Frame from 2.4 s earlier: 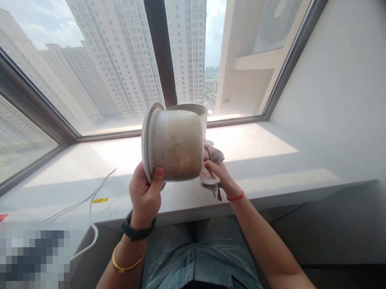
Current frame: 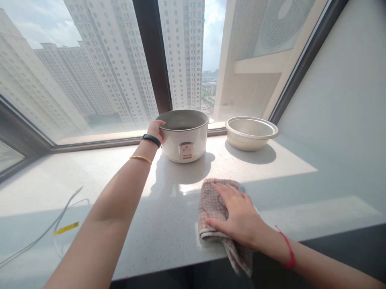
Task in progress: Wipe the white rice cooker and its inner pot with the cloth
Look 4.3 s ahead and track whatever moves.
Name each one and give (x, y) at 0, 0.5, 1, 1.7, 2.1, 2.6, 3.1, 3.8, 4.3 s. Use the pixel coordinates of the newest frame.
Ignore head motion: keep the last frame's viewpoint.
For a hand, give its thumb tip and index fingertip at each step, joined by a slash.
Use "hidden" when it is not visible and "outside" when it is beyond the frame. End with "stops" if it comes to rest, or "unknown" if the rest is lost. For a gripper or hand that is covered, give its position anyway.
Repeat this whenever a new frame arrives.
white rice cooker: (181, 146) (173, 150) hidden hidden (143, 227) (182, 181) (167, 186) (159, 194) (151, 194)
pink checked cloth: (222, 215) (235, 229) (223, 203) (202, 226) (223, 179) (195, 202) (175, 204) (189, 195) (184, 195)
right hand: (210, 214)/(212, 184) (228, 205)/(216, 192) (193, 195)/(198, 190) (179, 211)/(186, 204) (196, 184)/(201, 177) (197, 223)/(187, 206) (168, 221)/(163, 202) (194, 215)/(177, 196) (188, 218)/(176, 200)

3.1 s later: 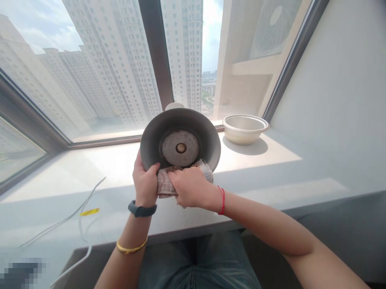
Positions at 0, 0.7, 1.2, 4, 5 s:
white rice cooker: (180, 146) (176, 153) (172, 152) (181, 146) (177, 147)
pink checked cloth: (181, 178) (192, 174) (188, 174) (224, 180) (224, 180)
left hand: (162, 164)/(148, 146) (156, 139)/(157, 117) (154, 185)/(151, 175) (155, 141)/(158, 131) (153, 154)/(163, 150)
right hand: (176, 192)/(171, 180) (195, 190)/(182, 177) (191, 192)/(181, 180) (194, 118)/(203, 123) (199, 130)/(199, 131)

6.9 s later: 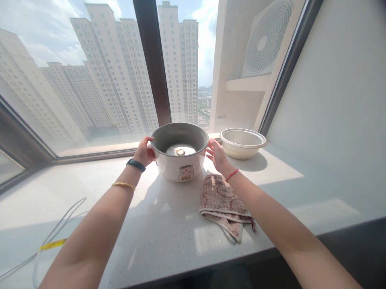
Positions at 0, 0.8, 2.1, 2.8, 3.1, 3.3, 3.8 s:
metal inner pot: (242, 143) (242, 143) (243, 145) (182, 112) (179, 121) (179, 126) (179, 128)
left hand: (154, 140)/(157, 140) (156, 137)/(157, 139) (151, 164)/(150, 158) (144, 110)/(153, 113) (154, 120)/(155, 120) (157, 127)/(156, 127) (160, 132)/(154, 128)

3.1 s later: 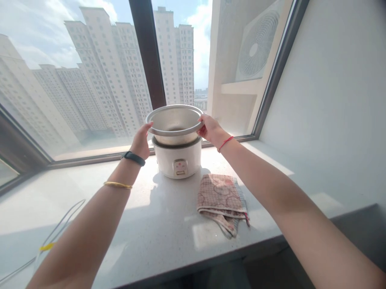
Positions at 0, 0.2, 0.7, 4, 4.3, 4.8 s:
metal inner pot: (176, 124) (175, 128) (176, 131) (231, 126) stops
white rice cooker: (177, 157) (177, 157) (177, 157) (230, 140) stops
left hand: (152, 123)/(153, 123) (155, 129)/(154, 130) (158, 134)/(152, 131) unknown
right hand: (197, 121)/(203, 120) (196, 124)/(200, 124) (198, 129)/(200, 133) (256, 121)/(249, 124) unknown

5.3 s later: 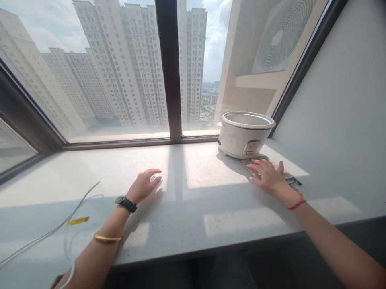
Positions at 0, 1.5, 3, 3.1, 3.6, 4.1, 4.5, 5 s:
right hand: (251, 174)/(247, 167) (210, 172)/(207, 172) (209, 173)/(206, 173) (209, 173)/(206, 172) (209, 173)/(206, 172) (209, 173)/(206, 173) stops

